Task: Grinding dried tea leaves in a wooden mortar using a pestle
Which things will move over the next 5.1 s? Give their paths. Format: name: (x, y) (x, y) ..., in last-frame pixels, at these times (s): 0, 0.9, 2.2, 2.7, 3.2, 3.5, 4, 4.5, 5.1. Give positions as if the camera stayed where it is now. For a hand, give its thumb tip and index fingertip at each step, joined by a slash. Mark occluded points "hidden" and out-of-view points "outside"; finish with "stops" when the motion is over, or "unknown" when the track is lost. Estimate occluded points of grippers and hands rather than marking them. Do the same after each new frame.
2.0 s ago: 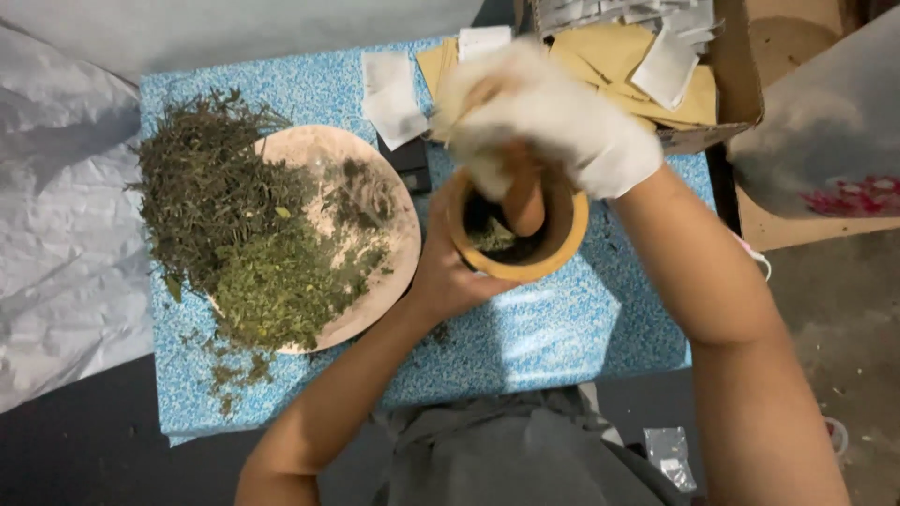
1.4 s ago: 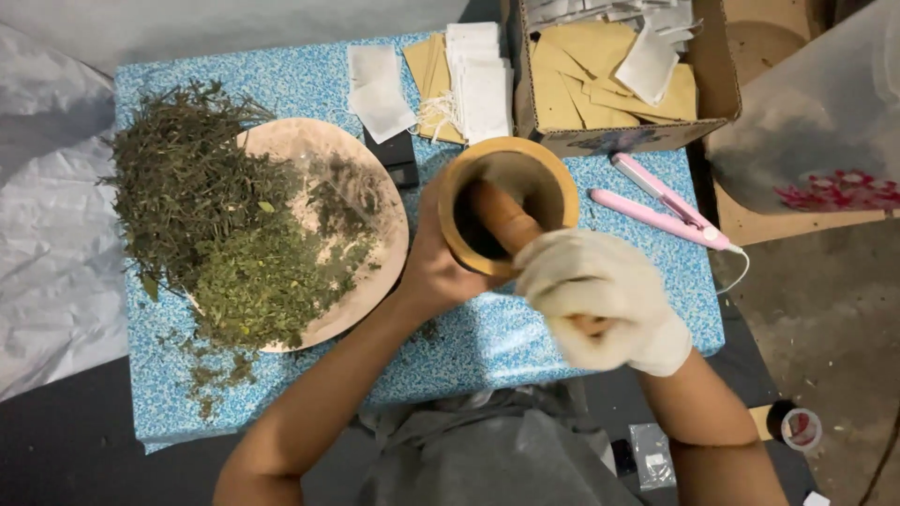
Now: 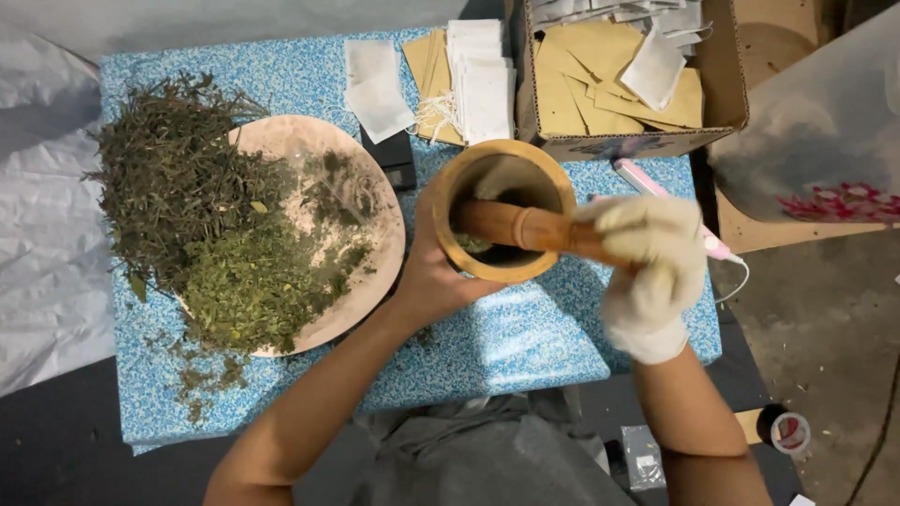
wooden pestle: (546, 232) (483, 199) (534, 239) (529, 197) (524, 157) (549, 198) (529, 246) (415, 281) (542, 180)
left hand: (520, 271)/(470, 176) (517, 277)/(463, 173) (525, 272)/(466, 167) (507, 263)/(481, 201) (522, 268)/(470, 159) (530, 256)/(490, 153) (520, 279)/(464, 175) (516, 266)/(467, 172) (528, 265)/(479, 159)
right hand: (661, 263)/(600, 246) (373, 101)/(433, 136) (614, 290)/(589, 299) (334, 267)/(405, 254) (541, 42)/(516, 70) (653, 131)/(612, 135) (569, 340)/(551, 327) (371, 305)/(412, 311) (609, 70)/(616, 114)

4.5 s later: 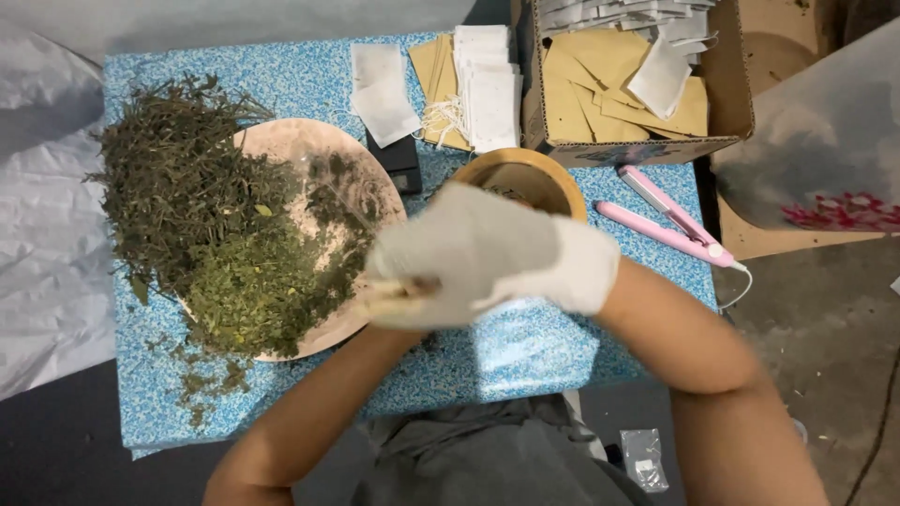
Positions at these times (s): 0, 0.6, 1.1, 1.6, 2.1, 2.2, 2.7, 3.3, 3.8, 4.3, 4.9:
wooden pestle: (419, 285) (549, 186) (553, 257) (571, 190) (580, 210) (575, 208) (558, 192) (552, 195) (577, 214) (583, 219) (568, 210)
left hand: (520, 271)/(472, 176) (534, 271)/(485, 164) (529, 282)/(467, 178) (531, 276)/(472, 174) (538, 268)/(498, 170) (542, 267)/(504, 164) (534, 281)/(478, 181) (539, 286)/(478, 179) (510, 256)/(490, 185) (514, 256)/(483, 173) (464, 190)/(523, 174)
right hand: (375, 310)/(416, 316) (620, 76)/(624, 120) (612, 310)/(608, 300) (595, 184)/(644, 211) (589, 207)/(601, 236) (563, 203)/(583, 203) (558, 179)/(585, 182) (592, 166)/(552, 146) (592, 190)/(581, 215) (547, 205)/(574, 201) (523, 222)/(549, 195)

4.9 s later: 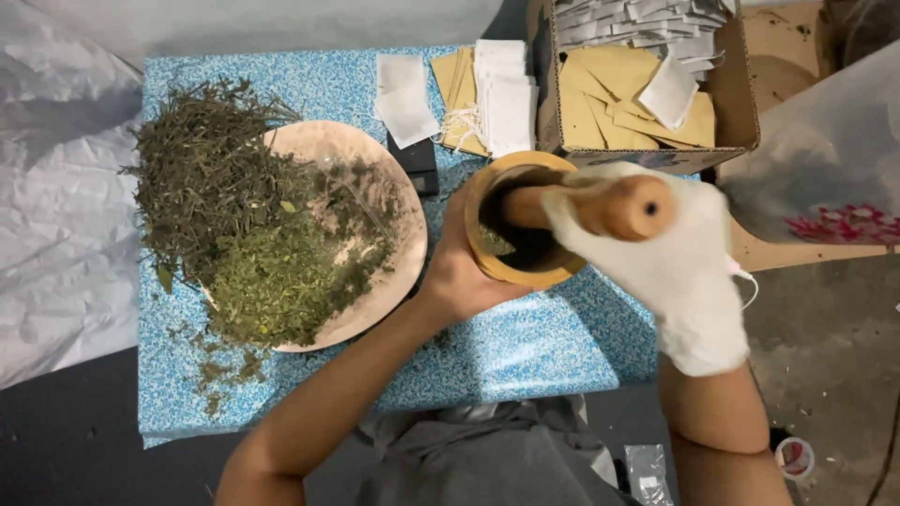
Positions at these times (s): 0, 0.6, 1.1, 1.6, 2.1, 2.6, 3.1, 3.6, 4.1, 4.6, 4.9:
wooden pestle: (588, 208) (565, 216) (585, 240) (598, 225) (611, 199) (566, 196) (569, 191) (596, 192) (559, 201) (579, 206) (588, 201)
left hand: (488, 188)/(543, 176) (550, 275)/(505, 166) (545, 292)/(503, 193) (482, 187)/(548, 179) (542, 258)/(535, 176) (526, 237)/(527, 171) (532, 240)/(540, 166) (548, 278)/(498, 168) (538, 269)/(518, 172) (572, 262)/(533, 180) (563, 262)/(540, 178)
right hand: (544, 218)/(569, 194) (517, 211)/(536, 204) (530, 238)/(559, 224) (558, 208)/(573, 222) (557, 188)/(586, 188) (519, 190)/(541, 184) (533, 191)/(553, 186) (556, 184)/(586, 188) (516, 192)/(558, 195) (537, 202)/(568, 184) (548, 207)/(586, 208)

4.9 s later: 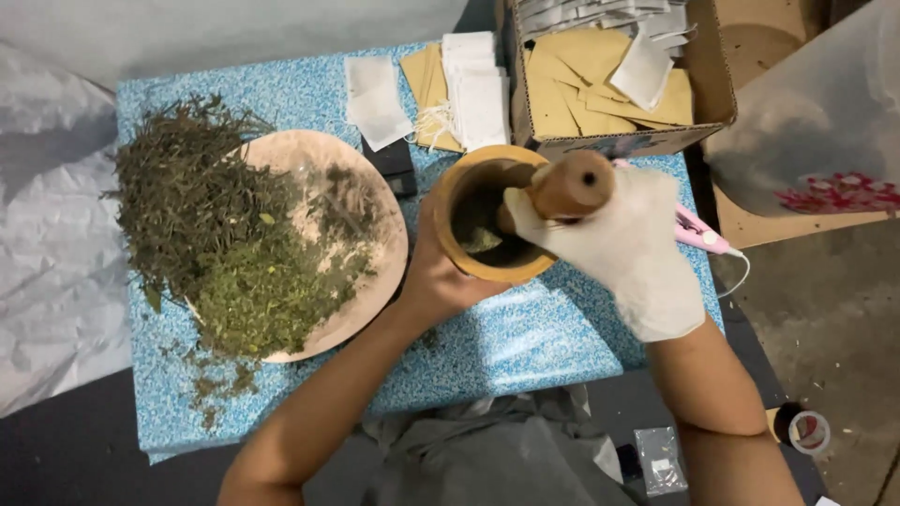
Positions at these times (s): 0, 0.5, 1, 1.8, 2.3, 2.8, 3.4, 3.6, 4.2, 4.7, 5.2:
wooden pestle: (557, 194) (539, 183) (520, 218) (565, 196) (555, 190) (538, 196) (541, 225) (551, 208) (538, 215) (532, 224) (524, 223)
left hand: (527, 261)/(497, 178) (510, 265)/(489, 179) (522, 283)/(498, 185) (539, 258)/(494, 175) (500, 246)/(496, 169) (468, 233)/(501, 174) (449, 208)/(518, 174) (452, 213)/(516, 175) (452, 219)/(506, 171) (457, 221)/(502, 167) (463, 226)/(499, 166)
right hand: (517, 203)/(556, 201) (508, 175)/(522, 167) (480, 222)/(512, 204) (539, 177)/(572, 210) (514, 178)/(555, 205) (513, 192)/(539, 196) (515, 209)/(540, 219) (512, 195)/(548, 206) (499, 220)/(531, 219) (490, 237)/(502, 217) (491, 247)/(496, 210)

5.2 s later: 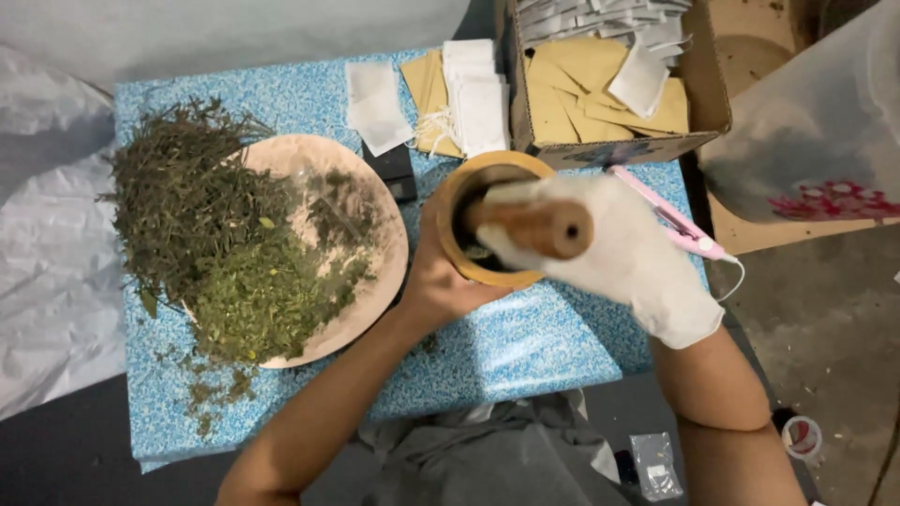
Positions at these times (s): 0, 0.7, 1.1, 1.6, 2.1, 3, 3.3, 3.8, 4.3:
wooden pestle: (529, 226) (537, 210) (534, 210) (549, 211) (535, 220) (556, 192) (534, 162) (554, 188) (551, 191)
left hand: (469, 229)/(504, 170) (474, 230)/(492, 166) (480, 239)/(491, 170) (525, 274)/(479, 171) (538, 253)/(504, 159) (531, 257)/(496, 165) (475, 203)/(502, 178) (534, 255)/(495, 160) (530, 253)/(500, 158)
right hand: (497, 250)/(502, 213) (495, 240)/(513, 228) (492, 226)/(498, 211) (511, 245)/(497, 214) (514, 243)/(487, 210) (516, 220)/(515, 186) (485, 204)/(468, 134) (508, 183)/(508, 218) (509, 187)/(520, 231)

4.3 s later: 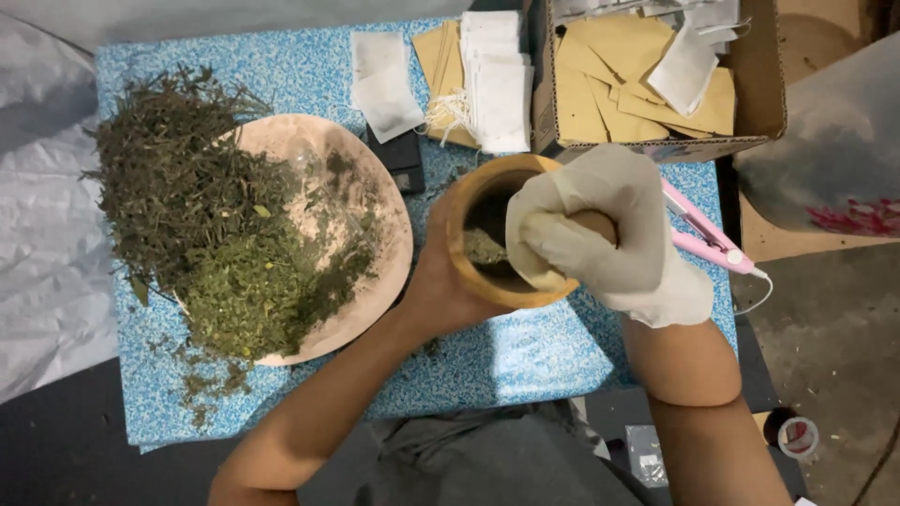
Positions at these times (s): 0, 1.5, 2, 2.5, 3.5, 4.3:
wooden pestle: (579, 231) (553, 247) (562, 245) (567, 230) (551, 244) (569, 234)
left hand: (547, 283)/(520, 172) (543, 294)/(502, 180) (547, 288)/(511, 179) (531, 296)/(475, 186) (556, 285)/(525, 175) (550, 274)/(523, 177)
right hand: (530, 221)/(539, 274) (552, 233)/(553, 264) (558, 205)/(557, 259) (558, 241)/(569, 240) (551, 212)/(555, 252) (576, 166)/(565, 235)

